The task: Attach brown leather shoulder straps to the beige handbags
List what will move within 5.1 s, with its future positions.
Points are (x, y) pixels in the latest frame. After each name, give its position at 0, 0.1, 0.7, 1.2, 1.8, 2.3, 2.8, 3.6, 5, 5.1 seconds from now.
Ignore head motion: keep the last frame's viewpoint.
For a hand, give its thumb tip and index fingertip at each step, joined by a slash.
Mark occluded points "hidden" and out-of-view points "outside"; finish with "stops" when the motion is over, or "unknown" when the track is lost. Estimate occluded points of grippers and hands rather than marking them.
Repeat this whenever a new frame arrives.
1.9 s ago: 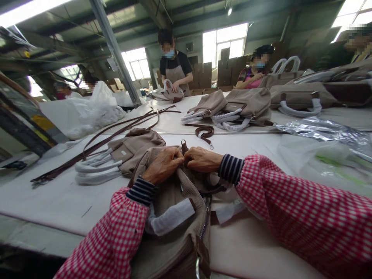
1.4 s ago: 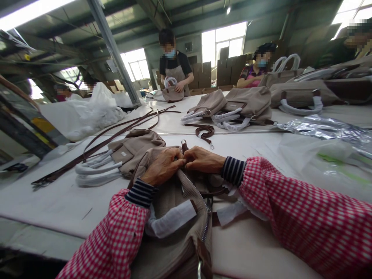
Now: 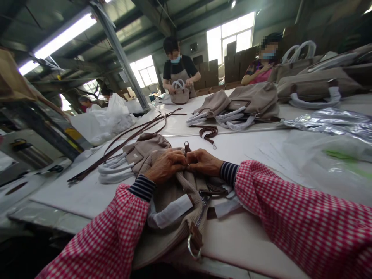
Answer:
beige handbag with wrapped handles: (173, 208) (174, 208) (180, 203) (182, 203) (183, 208) (179, 208) (180, 207) (181, 209) stops
coiled brown leather strap: (214, 188) (214, 188) (214, 188) (214, 188) (203, 180) (204, 181) (204, 183) (203, 186) (205, 185) (207, 185)
left hand: (185, 165)/(184, 171) (186, 164)/(184, 170) (190, 163)/(188, 165) (189, 163)/(189, 165) (191, 162)/(190, 164) (189, 163)/(188, 158) (188, 163)/(184, 154) (186, 163)/(182, 155) (187, 164)/(185, 156) (186, 161)/(187, 157)
right hand: (188, 170)/(191, 168) (190, 169)/(192, 168) (217, 157)/(216, 157) (216, 160)/(216, 162) (183, 152)/(192, 151) (184, 154)/(191, 157) (184, 158)/(189, 160) (182, 159)/(188, 161) (181, 163)/(189, 162) (185, 160)/(191, 160)

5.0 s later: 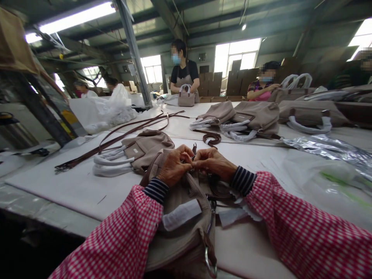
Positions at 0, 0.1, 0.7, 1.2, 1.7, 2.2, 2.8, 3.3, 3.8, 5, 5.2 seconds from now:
beige handbag with wrapped handles: (182, 211) (181, 212) (179, 211) (177, 211) (174, 215) (171, 222) (170, 223) (168, 225) (170, 227) stops
coiled brown leather strap: (221, 190) (223, 190) (245, 195) (245, 195) (245, 195) (245, 195) (245, 195) (245, 195) (241, 198) (257, 171) (220, 174)
left hand: (193, 166)/(193, 158) (193, 163)/(194, 159) (195, 187)/(196, 190) (186, 184)/(191, 190) (185, 180)/(182, 191) (180, 183)/(182, 192) (180, 184)/(182, 196) (184, 186)/(183, 196) (189, 192)/(182, 199) (185, 188)/(185, 197) (184, 185)/(188, 192)
right hand: (190, 165)/(197, 165) (194, 163)/(199, 163) (249, 200)/(229, 200) (247, 208)/(243, 203) (237, 189)/(229, 181) (245, 202)/(234, 194) (245, 226)/(239, 210) (232, 215)/(226, 208) (226, 205)/(223, 197) (225, 166)/(228, 166) (203, 183)/(205, 181)

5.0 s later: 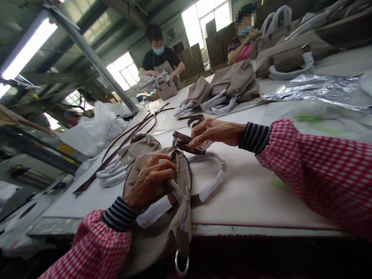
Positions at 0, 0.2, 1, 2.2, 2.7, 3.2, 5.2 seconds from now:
beige handbag with wrapped handles: (164, 208) (165, 208) (157, 205) (158, 209) (160, 221) (149, 215) (181, 93)
coiled brown leather strap: (188, 143) (174, 155) (179, 162) (177, 164) (171, 160) hidden hidden
left hand: (170, 174)/(172, 181) (168, 172)/(174, 177) (155, 181)/(160, 184) (163, 186)/(158, 190) (166, 184)/(165, 188) (163, 172)/(163, 178) (144, 170)/(140, 164)
right hand: (189, 146)/(196, 144) (182, 165)/(184, 163) (187, 177)/(185, 176) (185, 182)/(187, 181) (173, 182)/(177, 180) (168, 197)/(166, 193) (179, 96)/(183, 100)

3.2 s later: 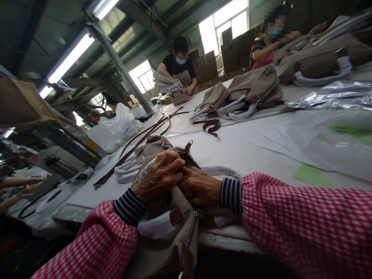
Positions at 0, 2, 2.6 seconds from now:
beige handbag with wrapped handles: (171, 217) (200, 97) (183, 101)
beige handbag with wrapped handles: (151, 150) (155, 155) (184, 136)
left hand: (182, 174)/(181, 180) (159, 170)/(155, 164) (172, 121)/(175, 123)
right hand: (184, 200)/(183, 196) (200, 100)/(203, 105) (168, 158)/(168, 157)

